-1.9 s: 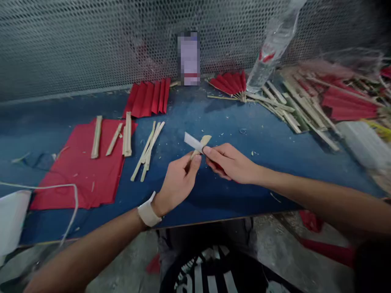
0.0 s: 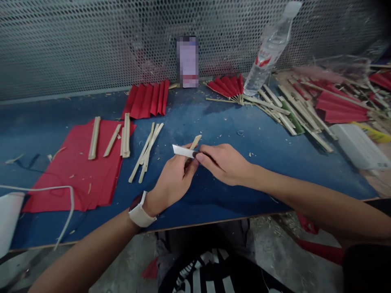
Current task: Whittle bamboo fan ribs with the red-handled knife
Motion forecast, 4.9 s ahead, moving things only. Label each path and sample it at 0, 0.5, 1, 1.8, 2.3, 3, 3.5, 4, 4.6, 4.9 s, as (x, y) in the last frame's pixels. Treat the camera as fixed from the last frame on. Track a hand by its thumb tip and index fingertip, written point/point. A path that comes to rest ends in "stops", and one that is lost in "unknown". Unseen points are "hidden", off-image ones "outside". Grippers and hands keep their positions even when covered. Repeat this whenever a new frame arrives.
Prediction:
red-handled utility knife: (195, 155) (196, 154) (195, 157) (196, 152) (196, 151) (196, 151) (195, 154) (202, 143) (202, 147) (213, 133)
wide rounded bamboo strip: (191, 150) (193, 149) (195, 150) (195, 149) (193, 153) (191, 154) (192, 154) (183, 155) (186, 152) (181, 161)
left hand: (198, 158)/(201, 149) (198, 157)/(197, 150) (198, 159)/(200, 146) (198, 155)/(196, 164) (199, 155)/(196, 161) (195, 158)/(195, 164) (198, 159)/(205, 146) (196, 156)/(197, 151) (192, 150)/(193, 153) (185, 143)/(186, 142)
right hand: (195, 156)/(199, 162) (194, 151)/(201, 162) (193, 153)/(208, 170) (193, 148)/(209, 168) (195, 147)/(209, 168) (193, 148)/(207, 168) (193, 152)/(207, 170) (200, 139)/(210, 164) (201, 144)/(209, 162) (208, 141)/(214, 142)

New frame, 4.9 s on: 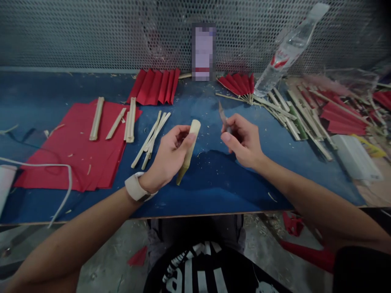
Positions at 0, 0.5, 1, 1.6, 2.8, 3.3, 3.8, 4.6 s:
red-handled utility knife: (227, 125) (221, 117) (209, 123) (211, 139) (224, 130) (208, 138) (234, 192) (259, 131)
wide rounded bamboo strip: (188, 151) (186, 140) (194, 138) (188, 132) (167, 118) (156, 113) (166, 118) (170, 120)
left hand: (195, 133)/(195, 133) (192, 134)/(190, 123) (198, 146)/(200, 134) (193, 143)/(195, 136) (172, 120)/(169, 118) (158, 112)/(159, 114) (169, 119)/(169, 118) (172, 121)/(172, 119)
right hand: (222, 133)/(224, 136) (213, 130)/(223, 138) (211, 131)/(219, 137) (216, 148)/(223, 150) (227, 134)/(230, 130) (214, 145)/(218, 141) (247, 194)/(243, 187) (262, 136)/(264, 133)

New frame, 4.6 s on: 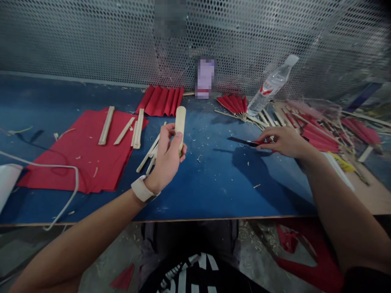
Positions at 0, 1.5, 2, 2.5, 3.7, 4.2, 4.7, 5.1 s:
red-handled utility knife: (252, 144) (216, 146) (216, 146) (216, 146) (216, 146) (227, 147) (238, 110) (211, 140)
wide rounded bamboo strip: (179, 130) (185, 134) (188, 139) (215, 158) (214, 158) (203, 145) (200, 131) (201, 130)
smartphone: (205, 78) (205, 78) (203, 80) hidden (121, 151) stops
left hand: (181, 132)/(181, 130) (187, 136)/(186, 135) (190, 139)/(191, 140) (213, 159)/(215, 157) (211, 158)/(212, 165) (202, 146)/(202, 153) (202, 135)/(202, 137) (204, 141)/(205, 143)
right hand: (256, 149)/(257, 146) (207, 106)/(212, 105) (210, 74)/(207, 78) unknown

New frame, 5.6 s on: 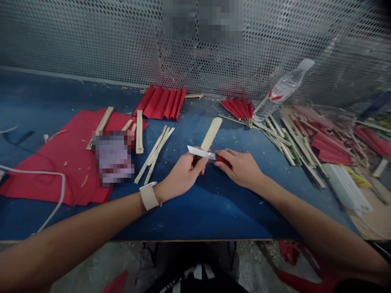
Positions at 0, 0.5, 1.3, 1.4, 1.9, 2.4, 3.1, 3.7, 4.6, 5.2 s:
red-handled utility knife: (212, 156) (214, 161) (214, 160) (214, 161) (212, 162) (211, 161) (213, 162) (215, 165) (214, 164) (216, 162)
wide rounded bamboo strip: (208, 142) (211, 140) (211, 140) (211, 141) (211, 142) (210, 139) (211, 139) (221, 142) (221, 142) (211, 141)
left hand: (209, 157)/(207, 164) (212, 162)/(217, 154) (214, 162)/(217, 153) (214, 162)/(217, 155) (213, 163)/(212, 164) (213, 159)/(206, 167) (213, 162)/(211, 169) (215, 165)/(212, 169) (215, 162)/(206, 173) (215, 164)/(209, 163)
right hand: (215, 161)/(213, 155) (216, 167)/(210, 158) (214, 166)/(213, 164) (214, 166)/(214, 165) (214, 169)/(212, 163) (211, 167)/(215, 167) (212, 168)/(218, 170) (212, 171)/(221, 176) (211, 169)/(210, 167) (214, 167)/(214, 168)

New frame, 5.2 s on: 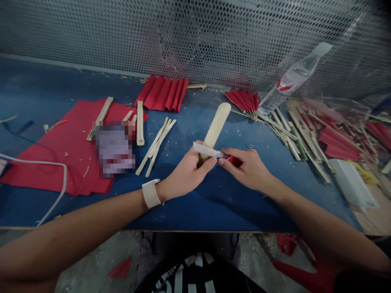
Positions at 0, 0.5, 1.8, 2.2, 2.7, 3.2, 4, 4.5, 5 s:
left hand: (218, 157)/(212, 156) (223, 161)/(209, 159) (217, 160)/(211, 165) (216, 158)/(209, 165) (221, 158)/(213, 160) (222, 163)/(216, 161) (219, 155)/(203, 169) (219, 157)/(211, 163) (218, 155)/(205, 170)
right hand: (217, 160)/(216, 161) (219, 162)/(220, 164) (218, 162)/(223, 166) (218, 163)/(216, 158) (220, 159)/(219, 157) (218, 165)/(220, 165) (219, 158)/(226, 162) (218, 161)/(225, 165) (216, 160)/(224, 165)

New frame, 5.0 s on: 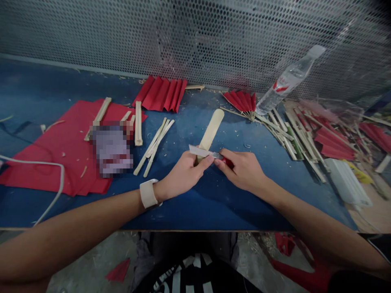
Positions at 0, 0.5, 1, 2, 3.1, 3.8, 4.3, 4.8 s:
wide rounded bamboo strip: (210, 135) (210, 136) (212, 137) (213, 142) (219, 140) (217, 139) stops
left hand: (215, 155)/(202, 169) (212, 151)/(208, 156) (214, 155)/(211, 157) (214, 159)/(210, 166) (212, 156)/(207, 170) (212, 153)/(203, 167) (214, 154)/(203, 163) (212, 157)/(208, 168)
right hand: (214, 159)/(221, 164) (216, 155)/(219, 159) (217, 158)/(214, 153) (215, 161)/(212, 155) (211, 160)/(218, 169) (211, 157)/(217, 168) (213, 156)/(218, 168) (211, 161)/(218, 171)

